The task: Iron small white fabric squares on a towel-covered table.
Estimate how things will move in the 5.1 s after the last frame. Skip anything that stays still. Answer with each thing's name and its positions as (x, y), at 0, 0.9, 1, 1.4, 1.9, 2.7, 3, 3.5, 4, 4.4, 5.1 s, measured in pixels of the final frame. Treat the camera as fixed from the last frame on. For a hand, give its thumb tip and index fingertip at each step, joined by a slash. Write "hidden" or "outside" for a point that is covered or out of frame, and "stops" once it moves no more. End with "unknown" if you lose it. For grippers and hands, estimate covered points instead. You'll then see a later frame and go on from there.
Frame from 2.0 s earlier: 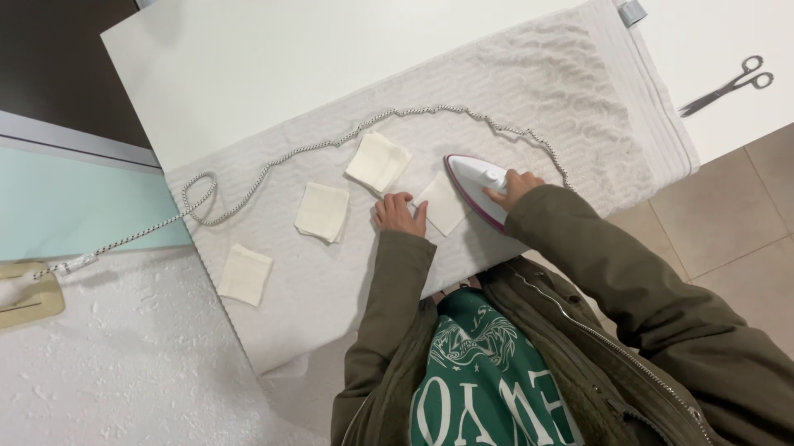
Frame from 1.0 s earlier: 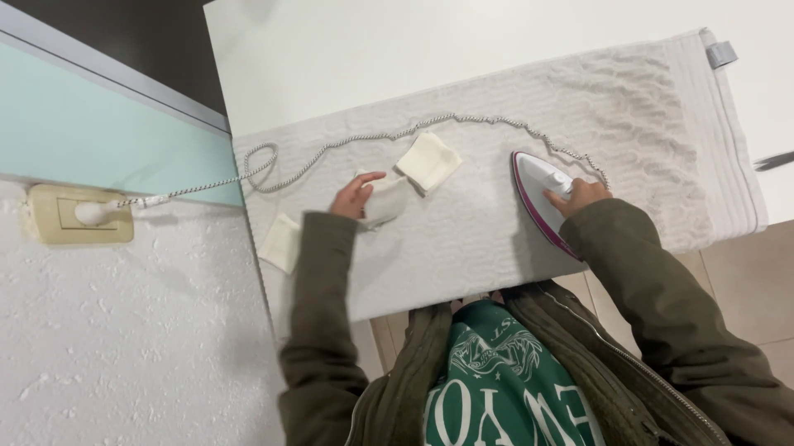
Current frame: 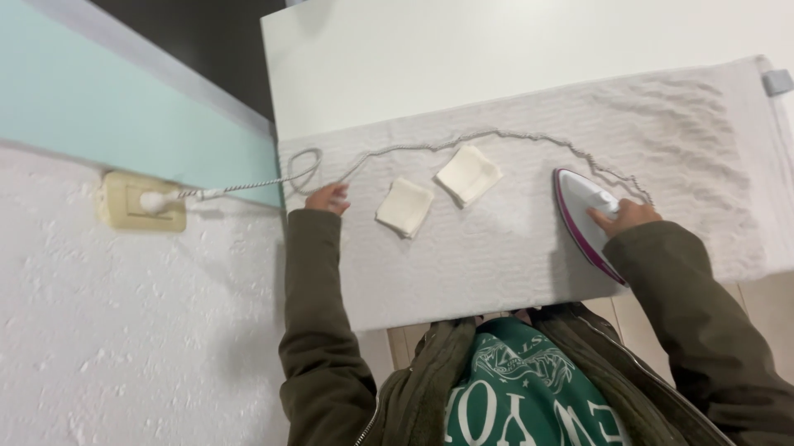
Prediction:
white and purple iron: (589, 217) (590, 216) (587, 216) (576, 217) (576, 224) (530, 249) (528, 241) (530, 233) (528, 233) (539, 239) (552, 222)
small white fabric square: (314, 244) (316, 235) (314, 233) (308, 236) (484, 227) (524, 255) stops
left hand: (349, 204)/(346, 182) (328, 245)/(327, 240) (329, 244)/(327, 239) (310, 240)/(312, 239) (486, 236)/(490, 237) (486, 266)/(488, 250) (499, 263)/(491, 237) (503, 263)/(495, 232) (505, 263)/(496, 232) (509, 261)/(505, 229) (520, 264)/(515, 232)
right hand: (587, 213)/(619, 219) (585, 209)/(618, 217) (583, 208)/(615, 216) (570, 209)/(602, 221) (575, 223)/(604, 224) (529, 254)/(553, 253) (527, 247)/(551, 247) (530, 239)/(552, 246) (529, 236)/(550, 244) (541, 242)/(564, 248) (552, 224)/(576, 233)

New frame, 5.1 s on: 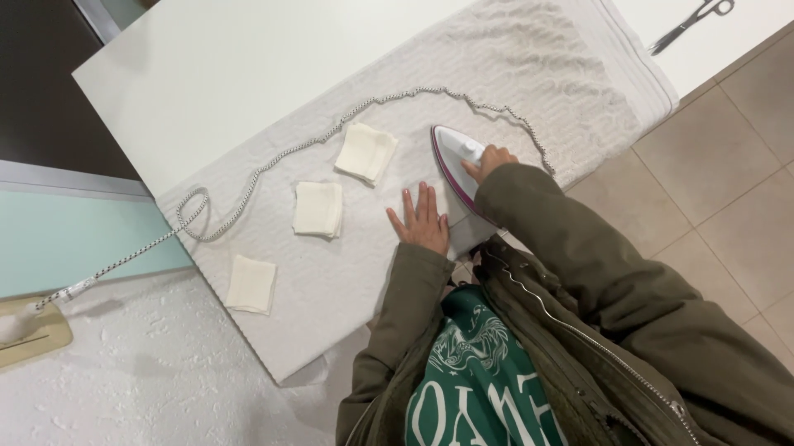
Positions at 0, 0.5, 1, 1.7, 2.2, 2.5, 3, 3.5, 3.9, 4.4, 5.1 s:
white and purple iron: (462, 162) (488, 153) (456, 156) (426, 189) (425, 181) (430, 179) (438, 157) (418, 197) (423, 198) (429, 193) (458, 175)
small white fabric square: (452, 202) (450, 202) (416, 204) (406, 211) (406, 211) (406, 211) (406, 211) hidden hidden hidden (414, 205)
left hand: (445, 216)/(429, 187) (441, 201)/(426, 193) (412, 211)/(406, 212) (411, 223)/(405, 209) (411, 221)/(407, 208) (412, 222)/(410, 207) (410, 221)/(409, 207) (387, 221)/(379, 206) (390, 223)/(382, 207) (393, 228)/(398, 196) (403, 211)/(400, 192)
right hand: (462, 165)/(487, 165) (490, 159)/(517, 150) (459, 167)/(485, 154) (430, 196)/(452, 186) (430, 188)/(454, 180) (435, 187)/(459, 178) (440, 166)/(464, 162) (423, 205)/(447, 195) (427, 205)/(449, 194) (433, 198)/(458, 185) (459, 181)/(487, 170)

